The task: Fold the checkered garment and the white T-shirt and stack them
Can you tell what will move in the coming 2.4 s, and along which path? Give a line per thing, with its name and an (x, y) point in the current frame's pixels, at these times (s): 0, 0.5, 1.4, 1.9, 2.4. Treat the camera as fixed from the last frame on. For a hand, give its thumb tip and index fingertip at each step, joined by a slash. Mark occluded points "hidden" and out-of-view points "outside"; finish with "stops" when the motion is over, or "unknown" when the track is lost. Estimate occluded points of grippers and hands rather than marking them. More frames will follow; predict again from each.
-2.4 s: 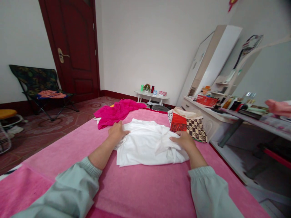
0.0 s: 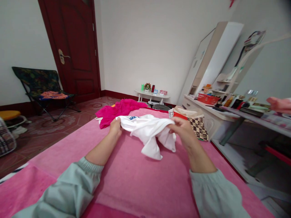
white T-shirt with blue print: (148, 129) (168, 143) (155, 140) (158, 148) (158, 147)
left hand: (121, 119)/(124, 117) (118, 114)/(117, 117) (129, 121)/(128, 120) (133, 172)/(137, 170) (138, 141)/(132, 133)
right hand: (167, 126)/(167, 125) (228, 121)/(234, 115) (181, 126)/(182, 127) (187, 135)/(186, 132) (188, 133)/(187, 130)

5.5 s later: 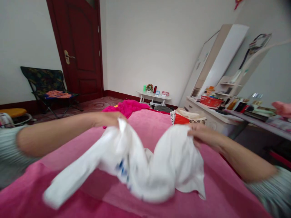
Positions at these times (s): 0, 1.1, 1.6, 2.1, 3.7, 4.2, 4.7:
white T-shirt with blue print: (143, 167) (157, 124) (151, 112) (148, 156) (151, 156) (152, 154) hidden
left hand: (126, 118)/(127, 115) (133, 129)/(137, 129) (111, 97)/(115, 100) unknown
right hand: (188, 136)/(185, 137) (181, 140)/(178, 139) (204, 115)/(197, 113) outside/(203, 212) (187, 115)/(189, 117) (190, 121)/(190, 118) unknown

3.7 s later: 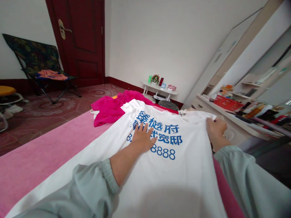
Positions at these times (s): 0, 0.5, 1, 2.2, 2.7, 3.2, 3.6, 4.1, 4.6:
white T-shirt with blue print: (152, 167) (154, 164) hidden (148, 158) (148, 157) (147, 155) stops
right hand: (206, 120)/(207, 122) (209, 128)/(208, 124) unknown

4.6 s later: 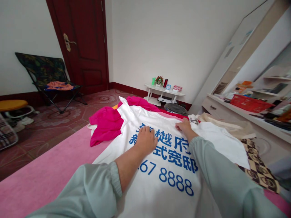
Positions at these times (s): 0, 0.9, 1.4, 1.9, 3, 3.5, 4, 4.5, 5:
white T-shirt with blue print: (157, 176) (158, 173) (162, 175) (161, 175) (155, 179) (158, 205) outside outside outside
left hand: (158, 137)/(153, 132) (157, 137)/(153, 130) (158, 137)/(150, 127) (158, 137)/(152, 128) (153, 136)/(150, 128) (152, 156)/(148, 142) (150, 157)/(146, 149) (150, 160)/(146, 147) (152, 164)/(148, 147)
right hand: (177, 125)/(181, 119) (144, 115)/(143, 114) (164, 115)/(165, 112) (172, 115)/(173, 114) (170, 132)/(177, 128) (200, 191)/(193, 178) outside unknown

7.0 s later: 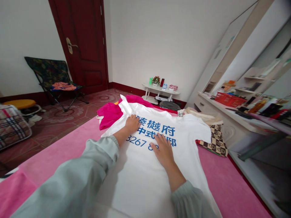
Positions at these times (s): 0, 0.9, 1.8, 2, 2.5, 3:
left hand: (141, 123)/(138, 120) (154, 122)/(150, 116) (146, 137)/(144, 128) (137, 131)/(135, 124) (122, 149)/(126, 140) (94, 148)/(88, 151)

